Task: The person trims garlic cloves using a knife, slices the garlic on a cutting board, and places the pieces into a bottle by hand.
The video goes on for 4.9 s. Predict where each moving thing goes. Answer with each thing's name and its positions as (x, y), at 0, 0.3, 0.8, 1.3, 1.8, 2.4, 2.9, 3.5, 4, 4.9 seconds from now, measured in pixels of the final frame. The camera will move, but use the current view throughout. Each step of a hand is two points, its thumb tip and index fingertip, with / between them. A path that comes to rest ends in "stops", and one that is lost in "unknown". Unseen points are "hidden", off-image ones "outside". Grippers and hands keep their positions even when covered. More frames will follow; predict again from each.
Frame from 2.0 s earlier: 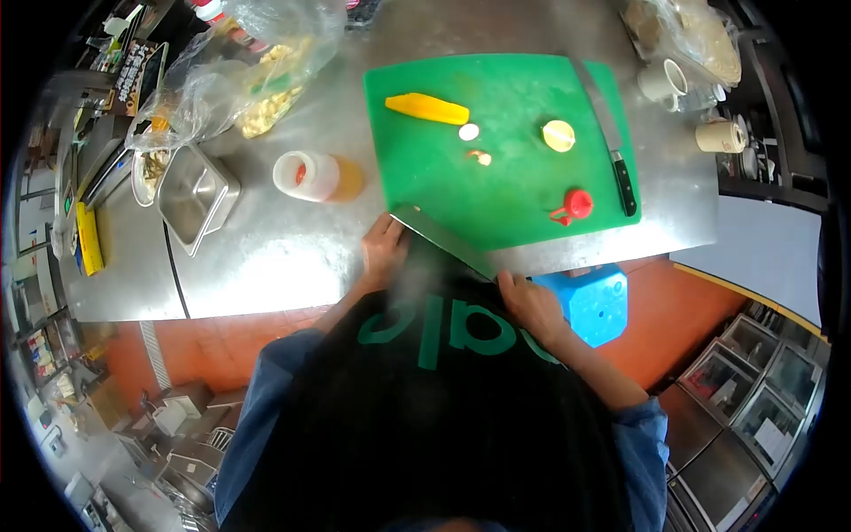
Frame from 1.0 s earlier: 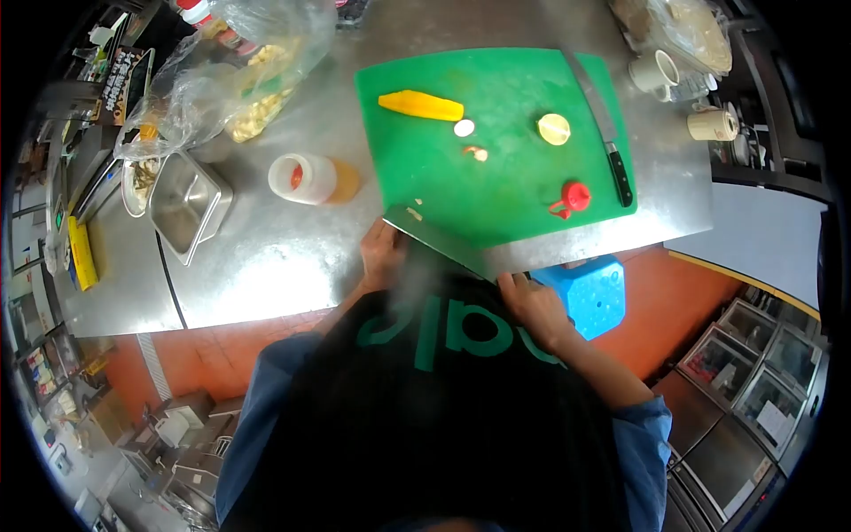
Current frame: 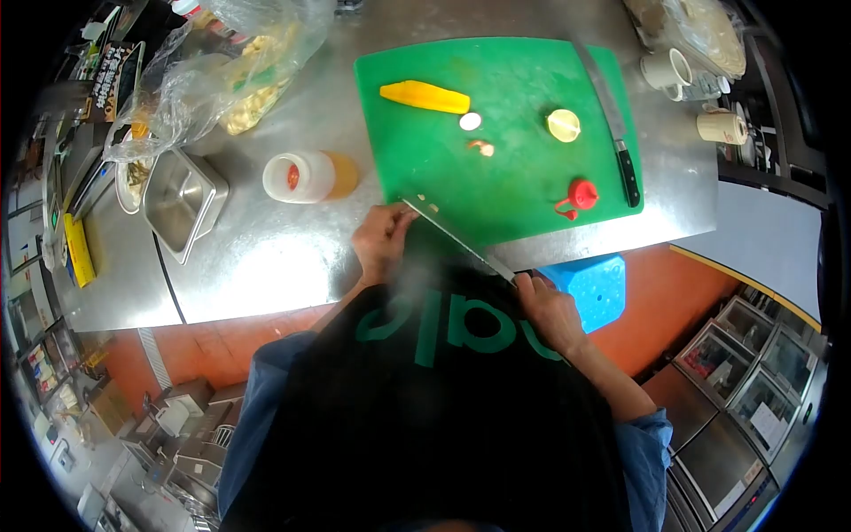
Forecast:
steel cleaver with wooden handle: (465, 246) (468, 241) (474, 235) (473, 234) (476, 235) (456, 235) (445, 242) (446, 236) (456, 247) (449, 240)
left hand: (409, 217)/(402, 204) (415, 216)/(407, 202) (397, 224)/(393, 226) (408, 219)/(412, 205) (397, 291)/(405, 264) (408, 222)/(399, 218) (402, 222)/(406, 208) stops
right hand: (526, 297)/(526, 290) (525, 294)/(525, 288) (515, 291)/(523, 288) (510, 290)/(523, 289) (509, 291)/(523, 289) (508, 279)/(514, 277) (521, 297)/(503, 263) (513, 281)/(502, 257) (523, 298)/(516, 278) (514, 289)/(507, 269)

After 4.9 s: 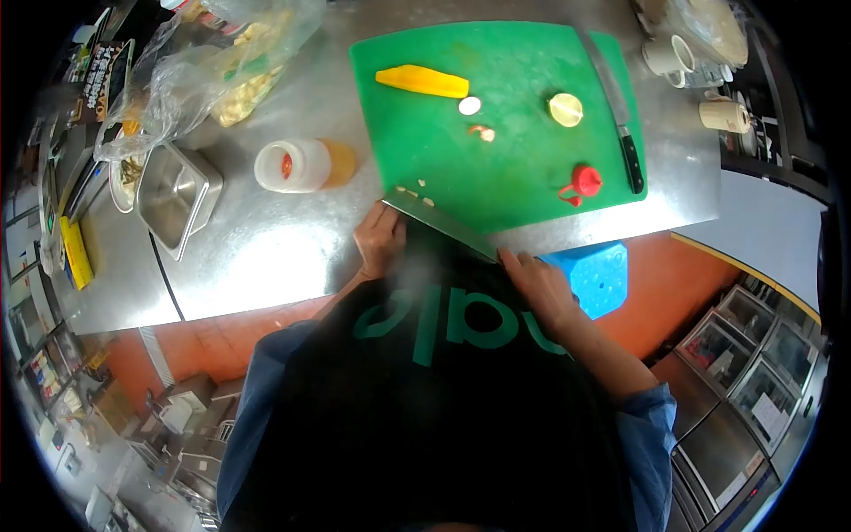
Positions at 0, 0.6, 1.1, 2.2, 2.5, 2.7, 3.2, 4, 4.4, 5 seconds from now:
steel cleaver with wooden handle: (449, 227) (458, 236) (460, 227) (476, 214) (476, 211) (476, 210) (495, 216) (512, 204) (521, 200) (502, 211)
peeled garlic clove: (408, 193) (412, 194) (412, 192) (392, 180) (403, 185) (405, 183) (402, 175) (281, 163) hidden hidden
left hand: (402, 210)/(403, 199) (400, 209)/(402, 196) (409, 205)/(405, 196) (382, 185)/(386, 153) (397, 183)/(407, 191) (400, 183)/(408, 192) (404, 186)/(411, 177) (259, 182)/(271, 154) (272, 172)/(273, 156) (439, 180)/(441, 168)
right hand: (518, 278)/(510, 257) (527, 285)/(517, 263) (514, 276)/(508, 259) (529, 281)/(528, 292) (526, 276)/(523, 287) (524, 276)/(523, 287) (542, 281)/(538, 288) (548, 276)/(534, 267) (553, 274)/(538, 263) (539, 281)/(525, 272)

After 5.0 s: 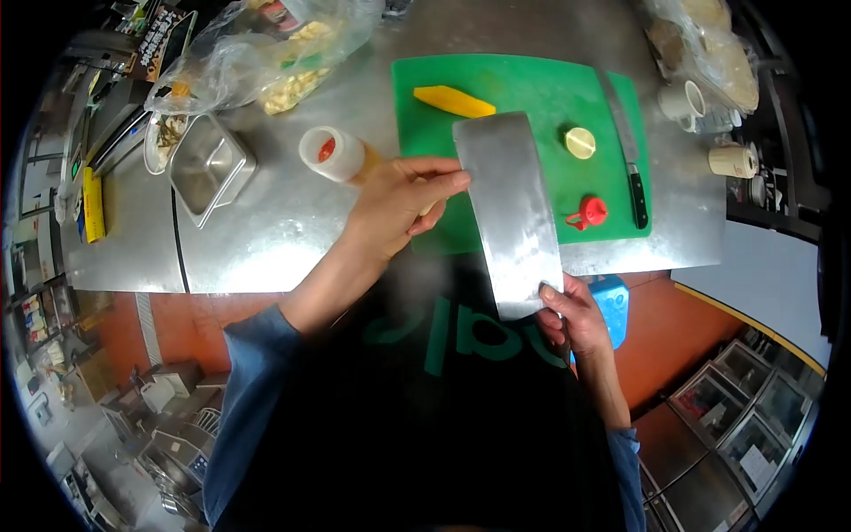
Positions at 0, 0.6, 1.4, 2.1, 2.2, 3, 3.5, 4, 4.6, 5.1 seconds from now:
steel cleaver with wooden handle: (513, 219) (529, 214) (548, 227) (560, 218) (563, 217) (471, 252) (167, 262) (52, 140) (126, 25) hidden
left hand: (461, 178)/(464, 172) (320, 154)/(320, 144) (447, 192)/(443, 185) (454, 179)/(453, 174) (408, 158)/(404, 148) (253, 188)/(251, 184) (210, 318)/(223, 312) (198, 316)/(204, 312) (141, 256)/(143, 257) (140, 256)/(142, 258)
right hand: (541, 285)/(528, 279) (551, 277)/(538, 275) (565, 292)/(554, 283) (583, 289)/(570, 276) (587, 288)/(574, 282) (492, 339)/(489, 340) (199, 319)/(188, 271) (49, 149)/(60, 124) (124, 18)/(127, 19) (165, 17)/(172, 14)

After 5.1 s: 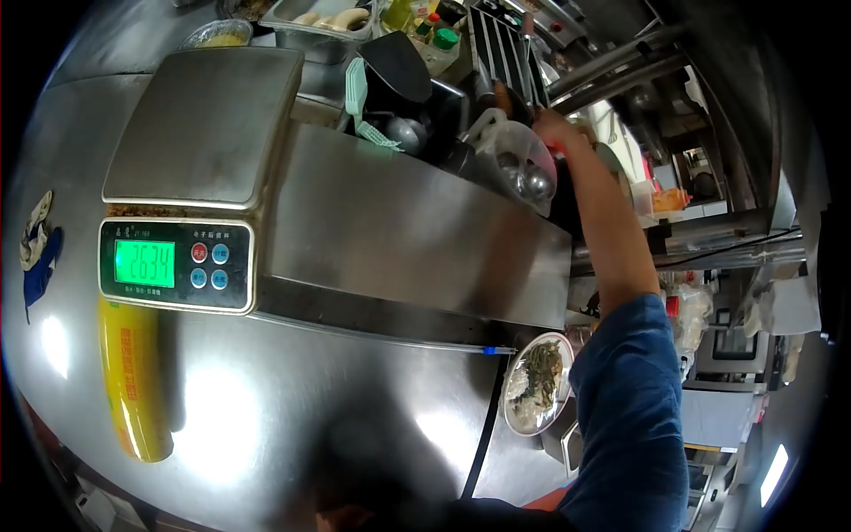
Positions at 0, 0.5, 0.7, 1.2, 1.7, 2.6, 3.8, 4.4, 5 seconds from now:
chef's knife with wooden handle: hidden hidden hidden hidden (649, 515) (625, 456) (652, 493) hidden hidden
left hand: (369, 513)/(362, 511) (373, 512)/(365, 512) (370, 510)/(363, 510) (368, 512)/(359, 511) outside (602, 473)/(599, 470) (553, 500)/(544, 500) (375, 515)/(371, 513) (397, 518)/(388, 519)
right hand: (532, 131)/(529, 133) (521, 111)/(536, 115) (556, 110)/(566, 117) (554, 107)/(555, 105) outside/(620, 528) (615, 482)/(616, 481) (640, 509)/(636, 499) (592, 183)/(581, 184) (617, 483)/(649, 463)

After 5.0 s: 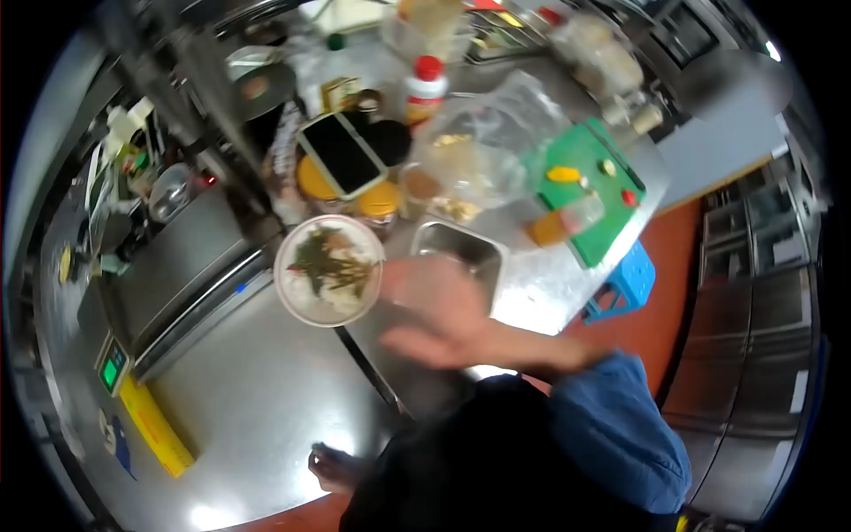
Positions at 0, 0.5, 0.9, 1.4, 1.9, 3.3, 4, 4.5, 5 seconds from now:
translucent squeeze bottle of amber liquid: (566, 219) (567, 216) (631, 302) (702, 348) (724, 308) (677, 105) (575, 4) outside outside
handful of peeled garlic cloves: hidden (487, 389) (556, 279) (699, 324) (721, 316) (661, 111) (572, 31) outside outside
small pale garlic piece: hidden hidden hidden (706, 332) (725, 320) (661, 104) (568, 15) outside outside
left hand: (315, 449)/(317, 453) (494, 386)/(486, 381) (563, 283)/(556, 281) (707, 333)/(703, 331) (726, 320)/(723, 321) (661, 104)/(660, 105) (568, 23)/(566, 25) outside outside
right hand: (391, 334)/(375, 287) (568, 222)/(583, 198) (644, 310)/(652, 281) (708, 361)/(717, 340) (732, 316)/(736, 303) (681, 104)/(680, 97) (579, 1)/outside outside outside

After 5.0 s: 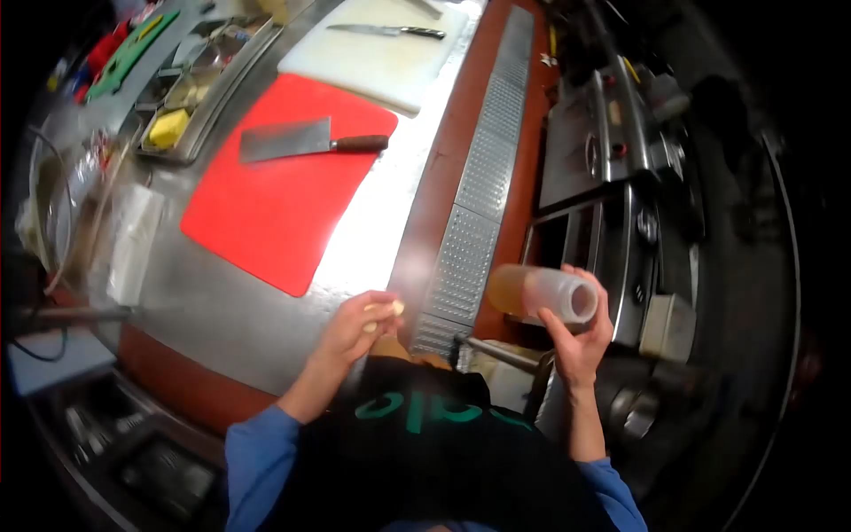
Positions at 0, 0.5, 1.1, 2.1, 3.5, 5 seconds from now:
translucent squeeze bottle of amber liquid: (541, 294) (460, 38) outside stops
pointed chef's knife with black riveted handle: (387, 31) (387, 31) (387, 31) (406, 30) (410, 43) (422, 42)
handful of peeled garlic cloves: (376, 321) (407, 170) (376, 65) (378, 58) stops
small pale garlic piece: (398, 307) hidden hidden (392, 38) (395, 48) (401, 45)
left hand: (388, 308)/(396, 297) (411, 150)/(408, 147) (388, 59)/(382, 61) (391, 41)/(388, 38) (395, 52)/(393, 46) (402, 53)/(401, 44)
right hand: (540, 310)/(577, 273) (465, 27)/(470, 6) outside (432, 35)/(426, 32) (440, 45)/(432, 42) (451, 39)/(448, 37)

